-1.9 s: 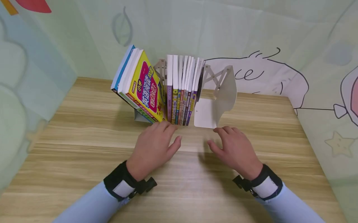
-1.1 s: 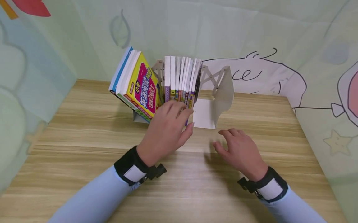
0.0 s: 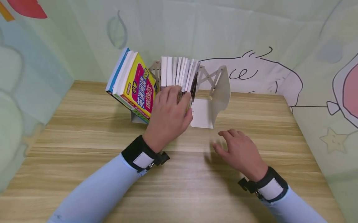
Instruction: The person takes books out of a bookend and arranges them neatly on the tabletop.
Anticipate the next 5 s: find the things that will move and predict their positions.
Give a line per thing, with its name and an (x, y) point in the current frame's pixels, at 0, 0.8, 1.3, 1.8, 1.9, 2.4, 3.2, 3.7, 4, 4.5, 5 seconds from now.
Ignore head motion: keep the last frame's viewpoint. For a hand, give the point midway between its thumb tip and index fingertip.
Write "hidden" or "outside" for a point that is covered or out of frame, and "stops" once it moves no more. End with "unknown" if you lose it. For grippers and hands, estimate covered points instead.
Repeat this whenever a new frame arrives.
purple and yellow book: (191, 88) (187, 92) (183, 97) (176, 99) (174, 99) (181, 111) (192, 135) (202, 130) (214, 118) (212, 121) (223, 120)
left hand: (182, 102) (173, 108) (169, 110) (156, 107) (153, 107) (151, 110) (164, 120) (174, 126) (180, 136) (181, 138) (185, 142)
right hand: (209, 139) (208, 140) (208, 140) (209, 140) (209, 140) (209, 133) (206, 139) (212, 134) (219, 128) (220, 129) (233, 124)

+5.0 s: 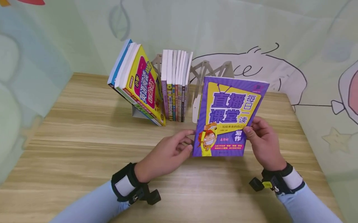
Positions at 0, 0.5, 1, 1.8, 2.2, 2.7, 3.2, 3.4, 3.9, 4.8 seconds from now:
purple and yellow book: (228, 117) (265, 103) (265, 108) (252, 117) (251, 118) stops
left hand: (188, 139) (187, 143) (185, 142) (185, 144) (185, 145) (185, 146) (186, 150) (186, 150) (186, 150) (182, 143)
right hand: (238, 122) (270, 110) (270, 110) (260, 115) (259, 116) (257, 119) (256, 120) (258, 118) (247, 119) (215, 145)

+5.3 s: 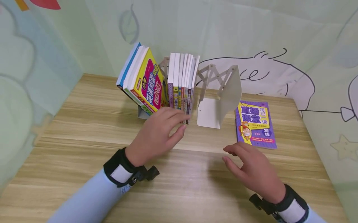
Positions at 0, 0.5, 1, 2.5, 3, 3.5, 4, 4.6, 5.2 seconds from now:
white book with red-orange title banner: (192, 89) (192, 89) (194, 87) (190, 99) (185, 99) (193, 127) (204, 147) (205, 147) (218, 132)
left hand: (182, 122) (189, 98) (186, 94) (172, 112) (161, 114) (161, 115) (176, 127) (177, 124) (190, 146)
right hand: (216, 154) (215, 155) (214, 157) (214, 158) (216, 158) (216, 151) (210, 155) (213, 156) (221, 147)

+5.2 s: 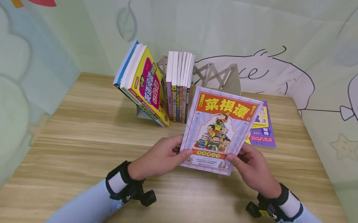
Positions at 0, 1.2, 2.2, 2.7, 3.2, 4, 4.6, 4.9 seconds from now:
white book with red-orange title banner: (217, 131) (274, 122) (257, 122) (255, 123) stops
left hand: (188, 146) (187, 156) (185, 157) (188, 156) (186, 155) (184, 150) (186, 133) (187, 115)
right hand: (220, 147) (279, 121) (267, 117) (263, 118) (264, 120) (240, 139) (225, 157) (225, 159)

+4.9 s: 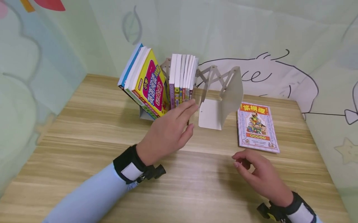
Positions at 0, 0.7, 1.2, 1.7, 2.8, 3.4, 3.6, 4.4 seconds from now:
dark red Sherlock Holmes book: (191, 90) (192, 88) (193, 89) (194, 93) (191, 98) (194, 121) (200, 137) (218, 148)
left hand: (189, 116) (188, 105) (188, 108) (184, 112) (177, 109) (167, 119) (176, 129) (190, 138)
right hand: (227, 161) (224, 162) (224, 161) (224, 162) (225, 161) (225, 153) (224, 150) (224, 160)

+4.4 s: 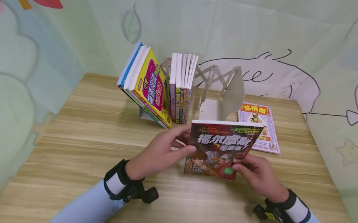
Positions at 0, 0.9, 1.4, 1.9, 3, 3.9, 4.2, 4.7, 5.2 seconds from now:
dark red Sherlock Holmes book: (219, 149) (234, 139) (255, 135) (268, 132) (258, 129) stops
left hand: (190, 139) (195, 151) (194, 154) (193, 155) (186, 161) (189, 162) (189, 158) (187, 126) (188, 106)
right hand: (225, 161) (239, 148) (262, 137) (276, 131) (255, 135) (252, 135) (254, 135) (245, 138) (231, 152)

